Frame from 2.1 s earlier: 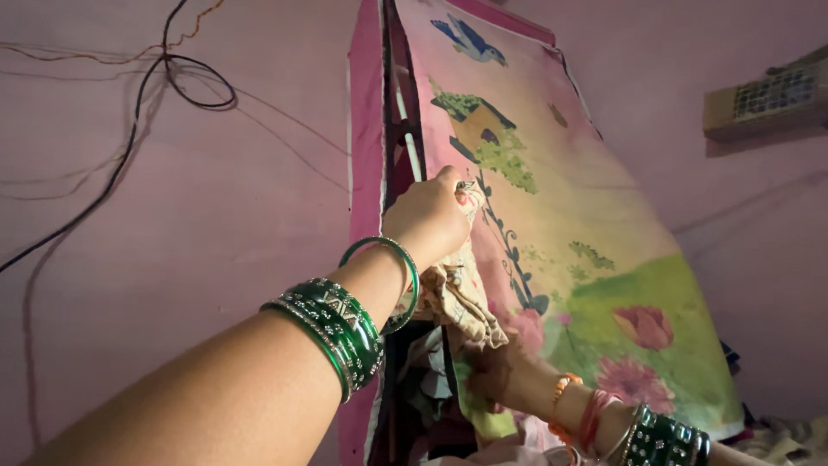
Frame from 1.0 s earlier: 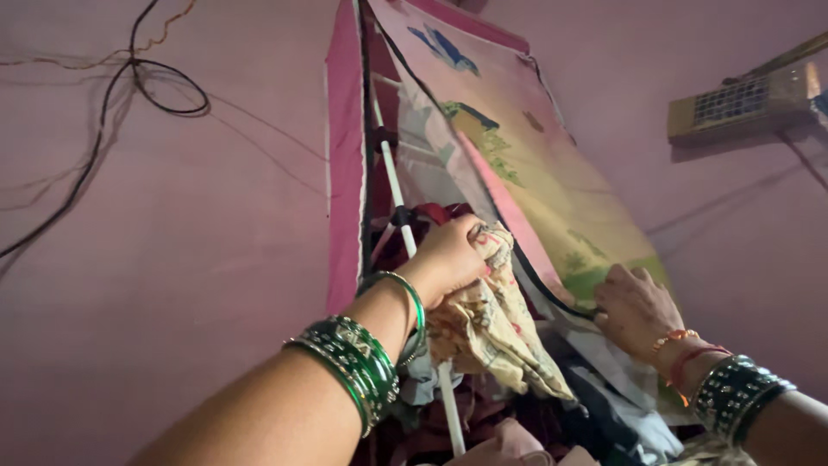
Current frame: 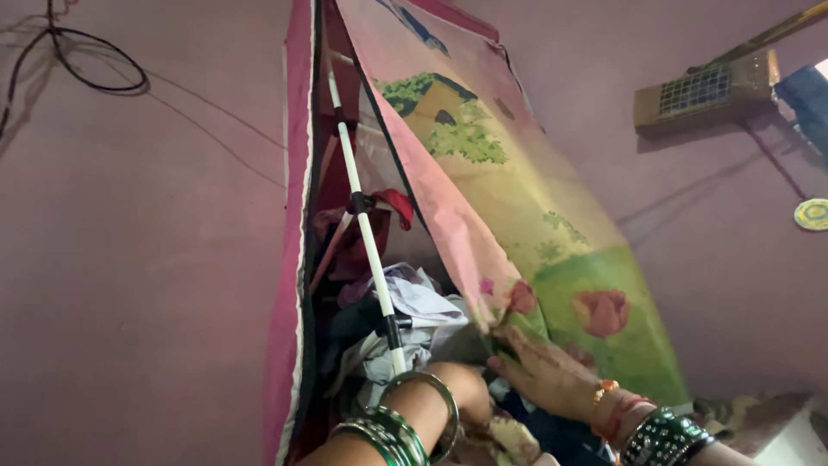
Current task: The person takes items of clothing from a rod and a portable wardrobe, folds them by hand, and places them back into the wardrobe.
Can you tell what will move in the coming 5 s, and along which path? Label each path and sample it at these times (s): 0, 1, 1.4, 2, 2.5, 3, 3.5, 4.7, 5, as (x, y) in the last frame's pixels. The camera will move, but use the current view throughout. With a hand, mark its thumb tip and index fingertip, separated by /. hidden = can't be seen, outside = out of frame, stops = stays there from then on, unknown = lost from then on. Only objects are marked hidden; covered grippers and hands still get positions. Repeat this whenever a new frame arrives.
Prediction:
cream patterned garment: (511, 440) (480, 386) (493, 407) (478, 451) (466, 396) stops
pale pink T-shirt: outside outside outside outside outside (455, 416) (478, 416) (467, 354) (473, 366)
printed fabric wardrobe flap: (517, 201) (525, 199) (548, 201) (513, 248) (527, 245) hidden hidden hidden hidden
left hand: (475, 381)/(473, 381) (481, 403)/(475, 399) (489, 412)/(479, 404) (517, 458)/(492, 442) outside (381, 227)/(388, 223) (394, 205)/(389, 207) (345, 184)/(356, 194) (451, 216)/(446, 238)
right hand: (498, 368)/(502, 340) (497, 366)/(476, 344) (491, 378)/(478, 336) (485, 374)/(457, 312) (481, 374)/(454, 327) (497, 311)/(486, 317) (492, 271)/(478, 260) (515, 203)/(527, 220) (466, 196)/(470, 193)

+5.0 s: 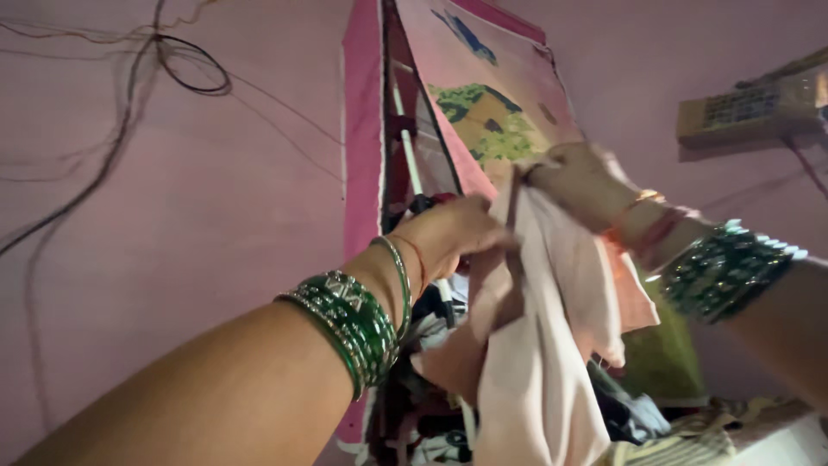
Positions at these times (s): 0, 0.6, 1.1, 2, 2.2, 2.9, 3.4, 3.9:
pale pink T-shirt: (537, 337) (461, 275) (261, 368) (210, 375) (198, 376) (144, 409) (197, 381) (152, 387)
left hand: (524, 210)/(513, 229) (264, 128)/(263, 130) (28, 125)/(27, 125) (81, 96)/(153, 168) (87, 99)/(122, 150) outside outside outside
right hand: (535, 193)/(537, 190) (501, 152)/(538, 181) (298, 147)/(354, 188) (149, 215)/(125, 206) (141, 207)/(134, 229) (222, 275)/(229, 249) (189, 231)/(204, 259) (169, 214)/(141, 243)

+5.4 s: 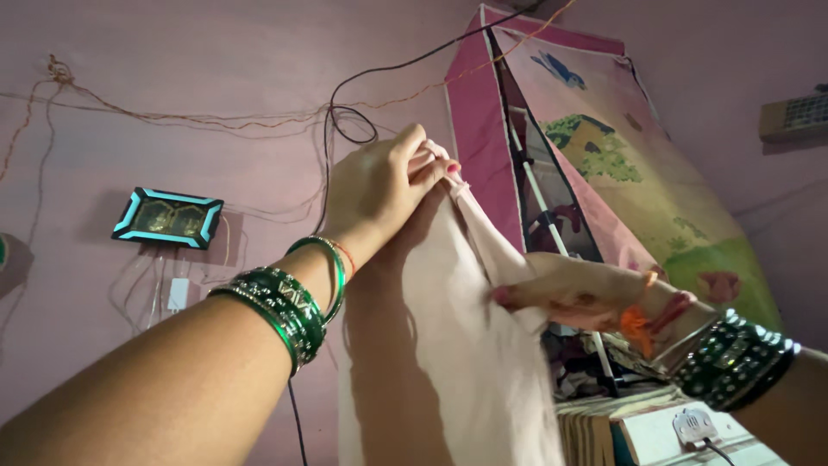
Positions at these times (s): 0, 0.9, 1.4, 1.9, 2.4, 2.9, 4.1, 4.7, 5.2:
pale pink T-shirt: (446, 337) (458, 350) (422, 342) (421, 348) (437, 332) (460, 347) (476, 387) (487, 370) (453, 357)
left hand: (442, 161)/(418, 159) (480, 208)/(465, 180) (444, 204)/(423, 193) (447, 195)/(418, 189) (452, 205)/(428, 199) (483, 198)/(467, 181) (467, 267)/(429, 277) (495, 250)/(461, 244) (474, 210)/(439, 236)
right hand: (507, 294)/(485, 286) (500, 269)/(480, 269) (535, 276)/(511, 284) (507, 283)/(496, 301) (551, 260)/(553, 268) (559, 288)/(545, 287) (509, 314)/(480, 305) (513, 256)/(497, 276) (499, 299)/(476, 317)

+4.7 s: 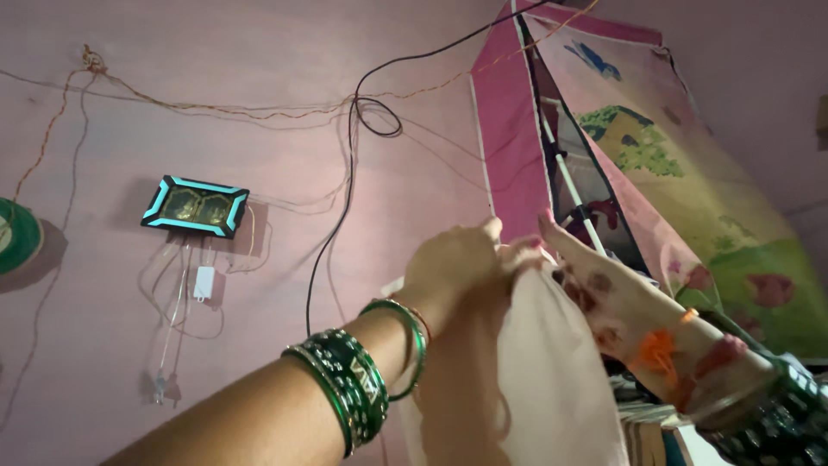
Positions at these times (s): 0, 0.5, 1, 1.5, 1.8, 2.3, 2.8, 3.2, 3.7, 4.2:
pale pink T-shirt: (517, 375) (482, 360) (475, 351) (527, 379) (535, 367) (528, 366) (481, 370) (466, 384) (322, 427) outside
left hand: (528, 254)/(491, 246) (506, 212)/(468, 237) (490, 205)/(457, 225) (488, 216)/(462, 250) (523, 229)/(503, 240) (498, 242)/(470, 271) (487, 253)/(469, 281) (452, 275)/(442, 292) (289, 350)/(294, 300) outside/(45, 461)
right hand: (546, 260)/(528, 280) (532, 303)/(506, 321) (548, 385)/(514, 308) (547, 335)/(526, 276) (555, 309)/(533, 264) (537, 308)/(517, 277) (501, 304)/(508, 301) (496, 366)/(465, 318) (279, 446)/(262, 424) outside

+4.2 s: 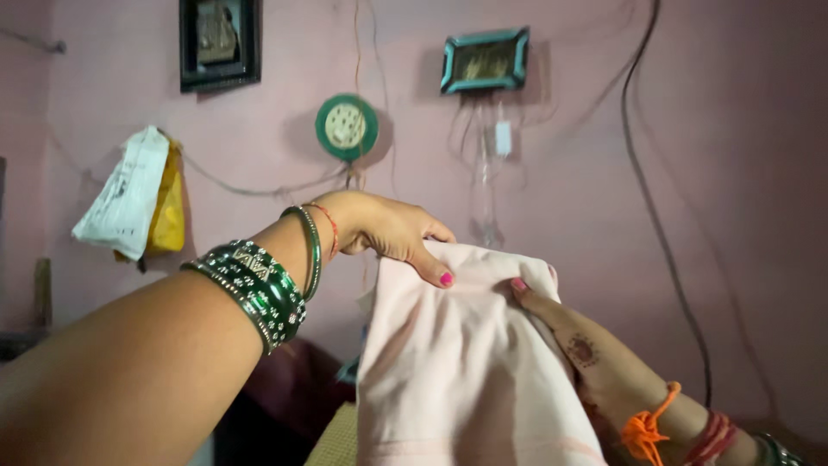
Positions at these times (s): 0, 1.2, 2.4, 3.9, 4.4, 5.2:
pale pink T-shirt: (466, 362) (449, 461) (438, 460) stops
left hand: (445, 287)/(451, 262) (461, 408)/(447, 358) (445, 374)/(438, 357) (431, 403)/(422, 376) (449, 420)/(452, 397) (438, 420)/(423, 384)
right hand: (527, 306)/(498, 312) (432, 381)/(449, 360) (455, 392)/(473, 354) (462, 409)/(500, 387) (482, 420)/(502, 384) (430, 402)/(447, 381)

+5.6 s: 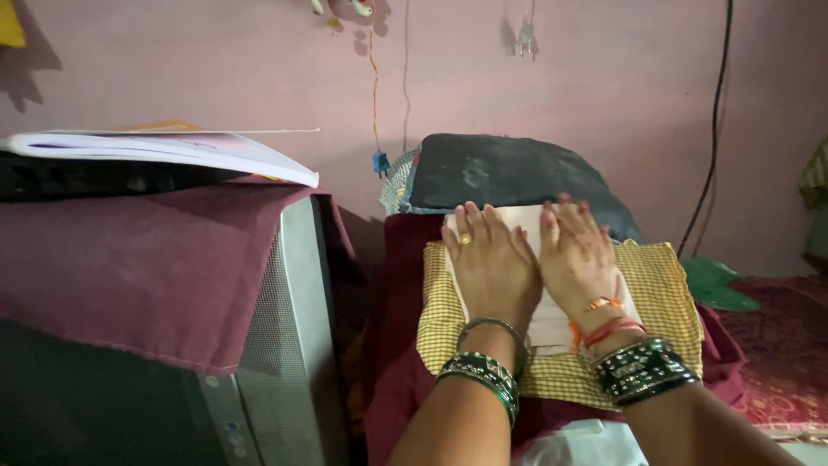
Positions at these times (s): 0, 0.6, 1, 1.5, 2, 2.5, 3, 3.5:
left hand: (518, 234)/(483, 206) (568, 216)/(553, 191) (525, 225)/(511, 197) (515, 227)/(489, 196) (523, 232)/(493, 196) (621, 179)/(565, 135) outside unknown
right hand: (537, 223)/(541, 205) (547, 237)/(556, 195) (541, 224)/(558, 197) (542, 227)/(556, 203) (551, 234)/(569, 205) (694, 248)/(703, 204) outside unknown

